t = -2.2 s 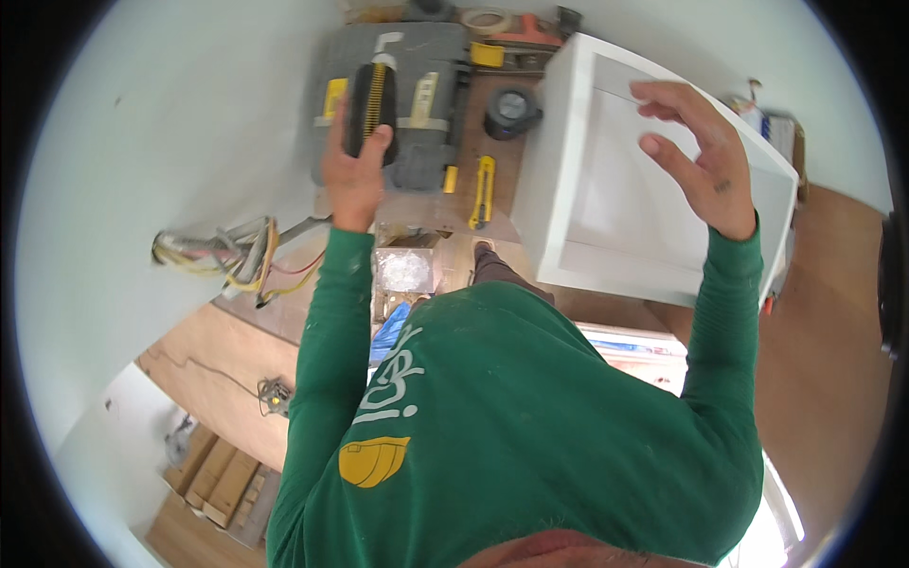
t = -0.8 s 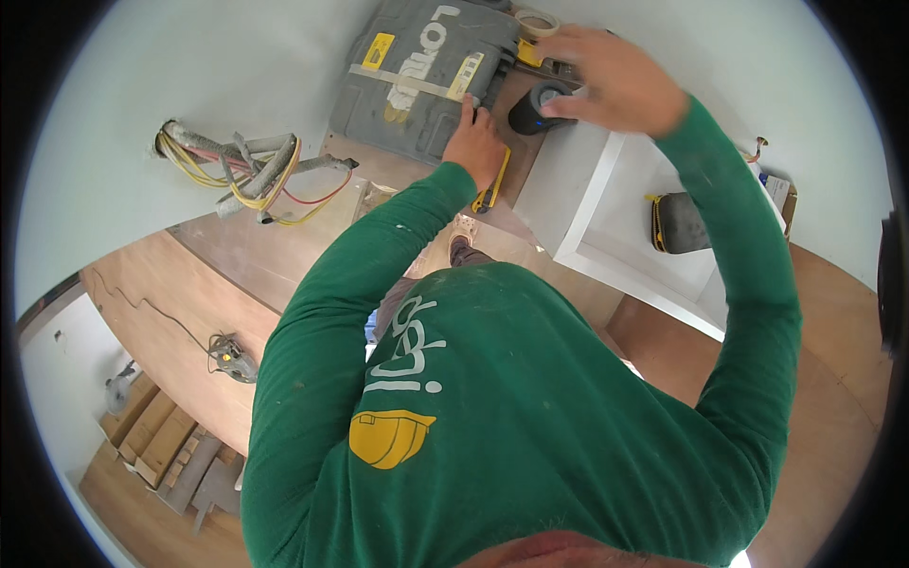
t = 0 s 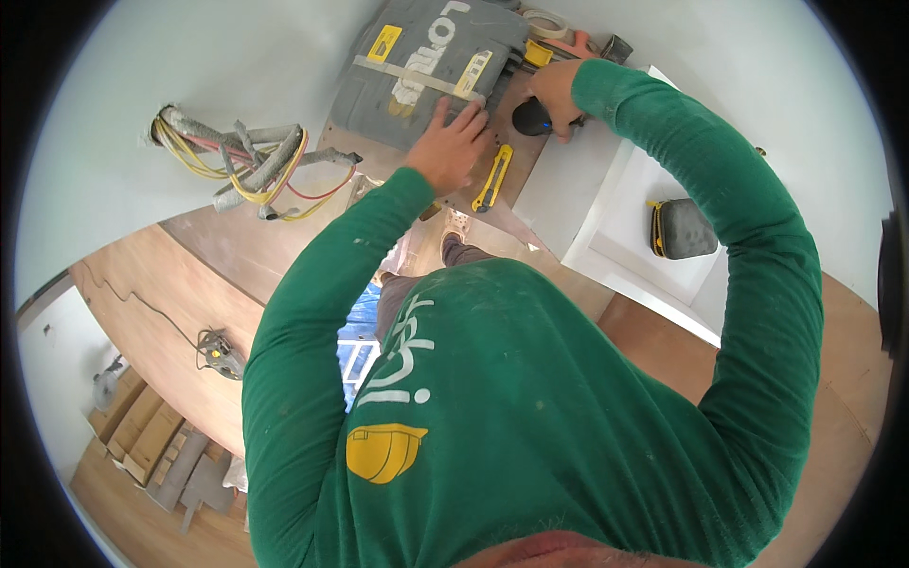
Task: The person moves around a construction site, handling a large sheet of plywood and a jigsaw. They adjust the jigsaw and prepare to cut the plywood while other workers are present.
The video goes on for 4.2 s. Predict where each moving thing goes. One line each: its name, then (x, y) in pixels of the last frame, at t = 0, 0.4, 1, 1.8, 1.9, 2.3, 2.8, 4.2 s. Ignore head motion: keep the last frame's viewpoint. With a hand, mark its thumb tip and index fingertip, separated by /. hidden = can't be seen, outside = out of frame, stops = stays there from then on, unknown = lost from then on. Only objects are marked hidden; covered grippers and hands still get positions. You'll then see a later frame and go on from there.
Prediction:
gray plastic tool case: (428, 71) (427, 69) (425, 78) (393, 90) (396, 93) (398, 98) (390, 101) (390, 101)
left hand: (470, 156)/(488, 131) (451, 149)/(487, 130) (351, 64)/(349, 18) (279, 70)/(256, 45) (276, 73)/(247, 50) (273, 83)/(249, 44) (235, 90)/(215, 84) (227, 92)/(220, 77)
right hand: (571, 140)/(535, 96) (578, 135)/(537, 96) (495, 69)/(485, 37) (436, 3)/outside (438, 5)/outside (424, 17)/(426, 1) (429, 16)/(426, 14) outside

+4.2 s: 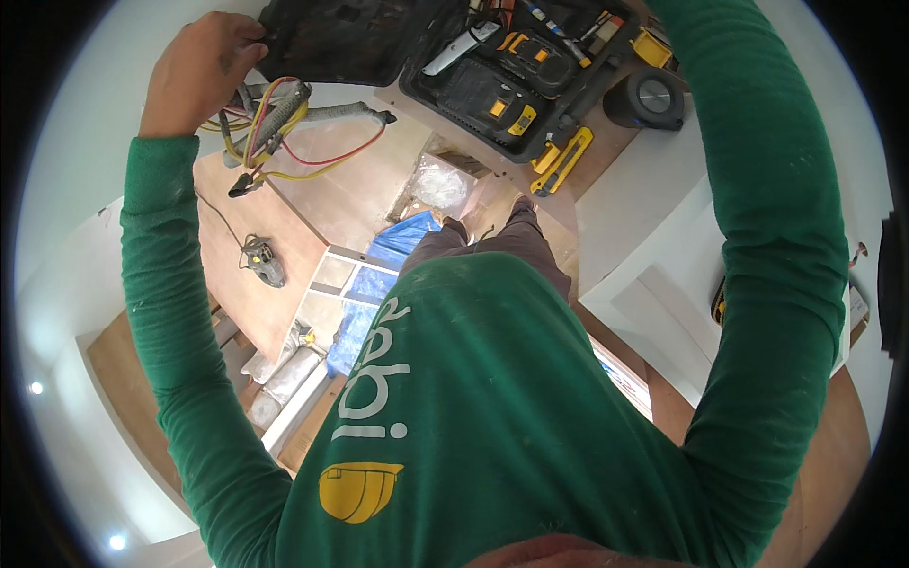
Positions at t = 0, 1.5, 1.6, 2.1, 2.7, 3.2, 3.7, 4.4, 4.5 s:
gray plastic tool case: (462, 54) (466, 43) (465, 42) (465, 48) (463, 49) (461, 50) (438, 48) (410, 60) (369, 70)
left hand: (256, 44)/(251, 27) (250, 49)/(245, 33) (250, 50)/(245, 34) (251, 49)/(245, 33) (250, 46)/(246, 28) (257, 47)/(251, 35) (260, 50)/(253, 42) (257, 18)/(251, 12) (237, 27)/(241, 10)

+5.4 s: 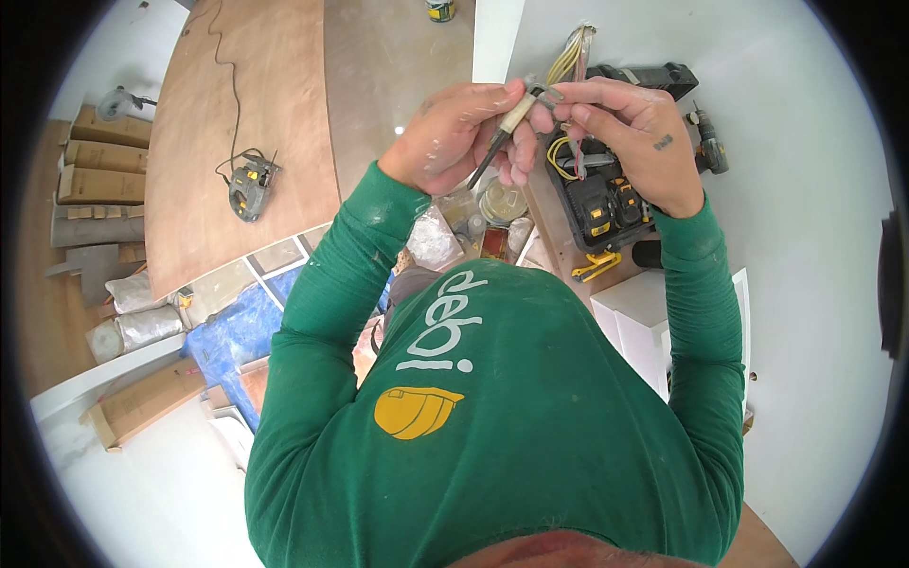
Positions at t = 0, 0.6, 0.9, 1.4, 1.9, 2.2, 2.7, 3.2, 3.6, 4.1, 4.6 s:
metal compass with taped pencil: (514, 116) (502, 118) (492, 120) (474, 114) (472, 120) (468, 145) (477, 191) (482, 192) (461, 213) (401, 205) (348, 184)
left hand: (512, 74)/(546, 126) (487, 82)/(531, 122) (477, 97)/(524, 115) (454, 103)/(506, 113) (459, 104)/(493, 108) (467, 111)/(491, 146) (486, 144)/(497, 194) (476, 192)/(480, 219) (458, 196)/(459, 226) (394, 176)/(412, 192) (343, 160)/(355, 175)
right hand: (579, 110)/(559, 93) (545, 96)/(532, 93) (540, 96)/(525, 91) (526, 97)/(519, 79) (499, 109)/(512, 83) (494, 132)/(514, 120) (509, 172)/(528, 167) (478, 223)/(491, 217) (461, 238)/(475, 235) (566, 288)/(572, 274) (584, 273)/(597, 283)

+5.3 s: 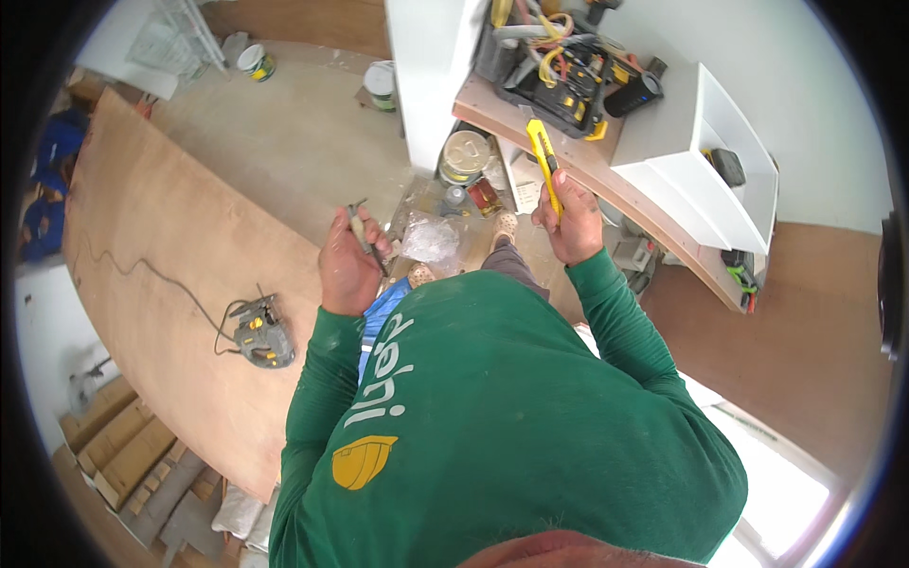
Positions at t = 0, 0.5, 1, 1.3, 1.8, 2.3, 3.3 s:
metal compass with taped pencil: (361, 231) (327, 216) (301, 215) (305, 219) (297, 219) (304, 222) (405, 247)
yellow utility knife: (545, 162) (393, 209) (329, 234) (330, 243) (319, 246) (327, 249) (407, 221)
left hand: (340, 213)/(362, 215) (297, 209)/(330, 189) (272, 216)/(295, 188) (275, 218)/(298, 192) (265, 222)/(289, 192) (269, 219)/(293, 192) (385, 264)/(364, 224)
right hand: (561, 171)/(543, 194) (413, 236)/(396, 197) (366, 251)/(327, 201) (372, 259)/(326, 213) (366, 266)/(320, 214) (374, 266)/(324, 219) (431, 243)/(416, 209)

